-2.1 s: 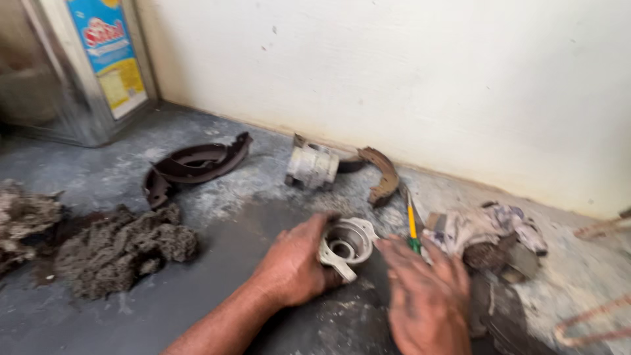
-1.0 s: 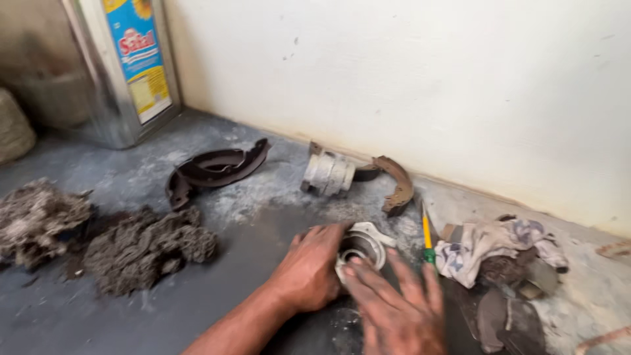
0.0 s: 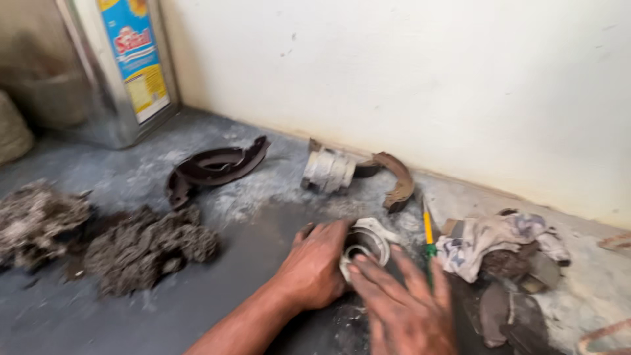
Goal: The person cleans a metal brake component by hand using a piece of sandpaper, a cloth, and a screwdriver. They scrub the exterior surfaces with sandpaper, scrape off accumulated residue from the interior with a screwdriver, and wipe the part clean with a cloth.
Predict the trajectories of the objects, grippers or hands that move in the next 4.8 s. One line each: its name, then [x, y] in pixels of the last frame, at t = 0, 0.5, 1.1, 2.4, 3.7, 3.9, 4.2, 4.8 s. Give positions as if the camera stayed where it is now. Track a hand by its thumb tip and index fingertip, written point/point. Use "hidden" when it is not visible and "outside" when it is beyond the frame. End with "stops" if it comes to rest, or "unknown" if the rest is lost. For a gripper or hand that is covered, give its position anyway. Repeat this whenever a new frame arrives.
left hand: [354, 271]/[353, 222] [361, 275]/[340, 213] [369, 276]/[348, 214] [366, 275]/[343, 213] [354, 279]/[340, 206] [356, 275]/[346, 204] [357, 281]/[344, 205] [360, 275]/[343, 199]
right hand: [365, 300]/[350, 267] [392, 300]/[369, 260] [395, 295]/[378, 267] [383, 297]/[372, 252] [374, 300]/[357, 263] [368, 302]/[347, 260] [374, 299]/[355, 255] [368, 292]/[356, 254]

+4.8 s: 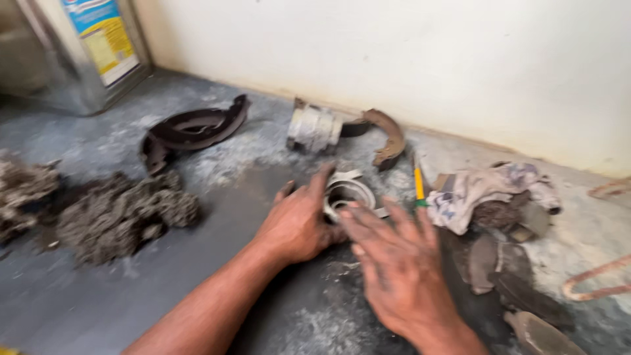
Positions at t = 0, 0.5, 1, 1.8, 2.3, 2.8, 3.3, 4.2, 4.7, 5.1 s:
silver cylindrical metal housing with flange: [348, 197] [341, 196] [344, 199] [347, 200] [350, 205] [345, 214] [352, 210] [348, 206] [337, 210] [356, 218]
left hand: [347, 234]/[328, 158] [339, 234]/[322, 160] [341, 239]/[323, 173] [331, 222]/[325, 174] [353, 250]/[321, 166] [344, 255]/[332, 162] [335, 240]/[337, 171] [332, 227]/[323, 177] [340, 247]/[323, 191] [344, 253]/[329, 197]
right hand: [355, 249]/[341, 212] [360, 242]/[344, 208] [362, 251]/[343, 213] [344, 253]/[326, 217] [411, 249]/[399, 222] [401, 247]/[385, 222] [347, 245]/[333, 208] [331, 248]/[314, 210] [342, 230]/[329, 200] [408, 225]/[395, 203]

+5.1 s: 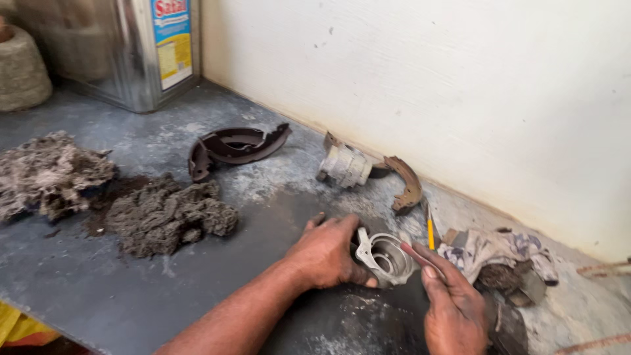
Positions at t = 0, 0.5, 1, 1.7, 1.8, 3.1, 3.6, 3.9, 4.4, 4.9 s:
silver cylindrical metal housing with flange: [385, 257] [387, 261] [397, 249] [395, 265] [395, 263] [375, 246] [378, 244] [378, 246] [379, 244] [392, 256]
folded piece of red sandpaper: [418, 258] [401, 262] [406, 261] [413, 260] [412, 258] hidden hidden hidden hidden [417, 271]
left hand: [372, 288]/[360, 233] [384, 306]/[374, 233] [379, 287]/[378, 245] [377, 291]/[360, 254] [383, 300]/[377, 218] [374, 269]/[370, 207] [370, 262]/[372, 208] [364, 264]/[372, 208] [384, 261]/[372, 205] [400, 253]/[383, 244]
right hand: [430, 272]/[419, 250] [415, 278]/[401, 255] [375, 288]/[370, 250] [424, 270]/[410, 247] [424, 268]/[408, 248] [410, 289]/[401, 260] [402, 298]/[393, 269] [406, 285]/[393, 259] [410, 292]/[403, 272] [424, 275]/[420, 266]

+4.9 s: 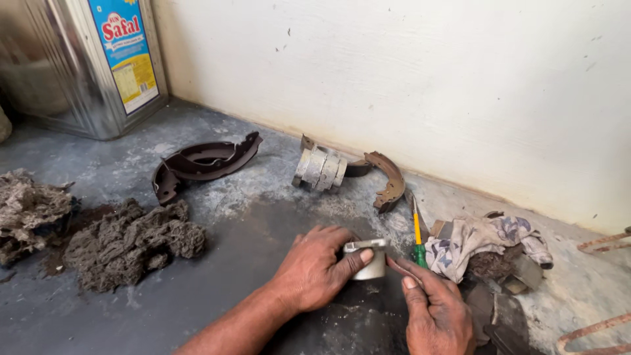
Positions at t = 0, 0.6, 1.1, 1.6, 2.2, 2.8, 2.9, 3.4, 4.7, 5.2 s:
silver cylindrical metal housing with flange: [367, 259] [362, 247] [375, 257] [382, 265] [366, 252] [363, 270] [360, 270] [351, 270] [350, 265] [350, 261]
folded piece of red sandpaper: [402, 270] [405, 271] hidden hidden [411, 275] [419, 282] [417, 288] [416, 295] [391, 270] [389, 271]
left hand: [372, 256]/[358, 247] [366, 239]/[361, 239] [385, 271]/[380, 248] [380, 260]/[378, 266] [327, 216]/[358, 231] [355, 240]/[363, 257] [357, 235]/[358, 255] [335, 241]/[326, 239] [360, 301]/[348, 246] [363, 300]/[336, 246]
right hand: [408, 275]/[406, 265] [399, 277]/[396, 262] [405, 269]/[404, 248] [381, 295]/[401, 244] [418, 279]/[412, 263] [419, 276]/[418, 267] [416, 280]/[414, 267] [417, 285]/[420, 256] [378, 255]/[380, 250] [378, 256]/[380, 254]

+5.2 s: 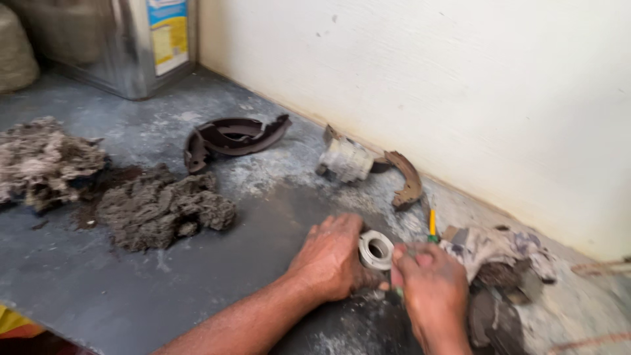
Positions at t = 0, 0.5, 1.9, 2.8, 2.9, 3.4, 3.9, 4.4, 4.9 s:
silver cylindrical metal housing with flange: [375, 253] [377, 253] [376, 249] [374, 250] [375, 250] [375, 242] [370, 248] [374, 241] [371, 238]
folded piece of red sandpaper: [407, 268] [408, 255] [405, 263] [406, 253] [405, 256] [404, 251] [403, 247] [401, 256] [400, 243]
left hand: [385, 293]/[360, 237] [387, 285]/[361, 233] [381, 279]/[359, 227] [379, 284]/[357, 237] [380, 284]/[355, 235] [374, 264]/[352, 224] [369, 279]/[363, 232] [374, 270]/[351, 225] [378, 261]/[350, 224]
right hand: [398, 253]/[399, 251] [400, 242]/[400, 239] [399, 247]/[398, 246] [398, 238]/[397, 238] [400, 242]/[399, 242] [395, 236]/[395, 238] [395, 237]/[397, 234] [394, 236]/[394, 237] [393, 227]/[392, 230]

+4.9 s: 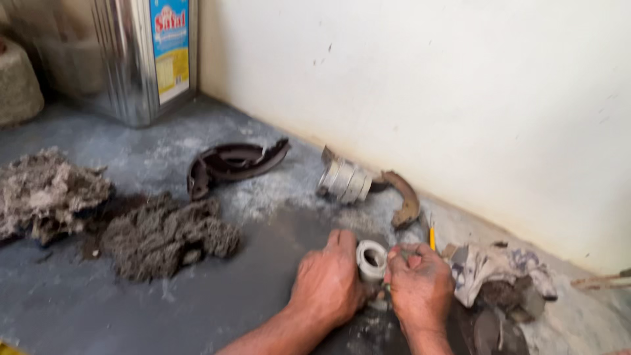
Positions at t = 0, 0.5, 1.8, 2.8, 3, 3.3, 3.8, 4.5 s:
silver cylindrical metal housing with flange: [372, 263] [370, 268] [372, 271] [373, 270] [374, 269] [383, 275] [388, 275] [388, 278]
folded piece of red sandpaper: [400, 266] [400, 272] [403, 266] [412, 281] [419, 309] [432, 330] [432, 308] [402, 296]
left hand: [379, 286]/[351, 250] [373, 297]/[363, 249] [374, 306]/[371, 246] [374, 298]/[362, 251] [371, 302]/[374, 242] [374, 302]/[390, 244] [378, 301]/[395, 245] [373, 300]/[397, 251]
right hand: [392, 251]/[391, 254] [392, 257]/[395, 256] [392, 252]/[393, 249] [413, 269]/[414, 260] [424, 299]/[419, 285] [436, 307]/[428, 295] [421, 304]/[417, 294] [405, 308]/[390, 285]

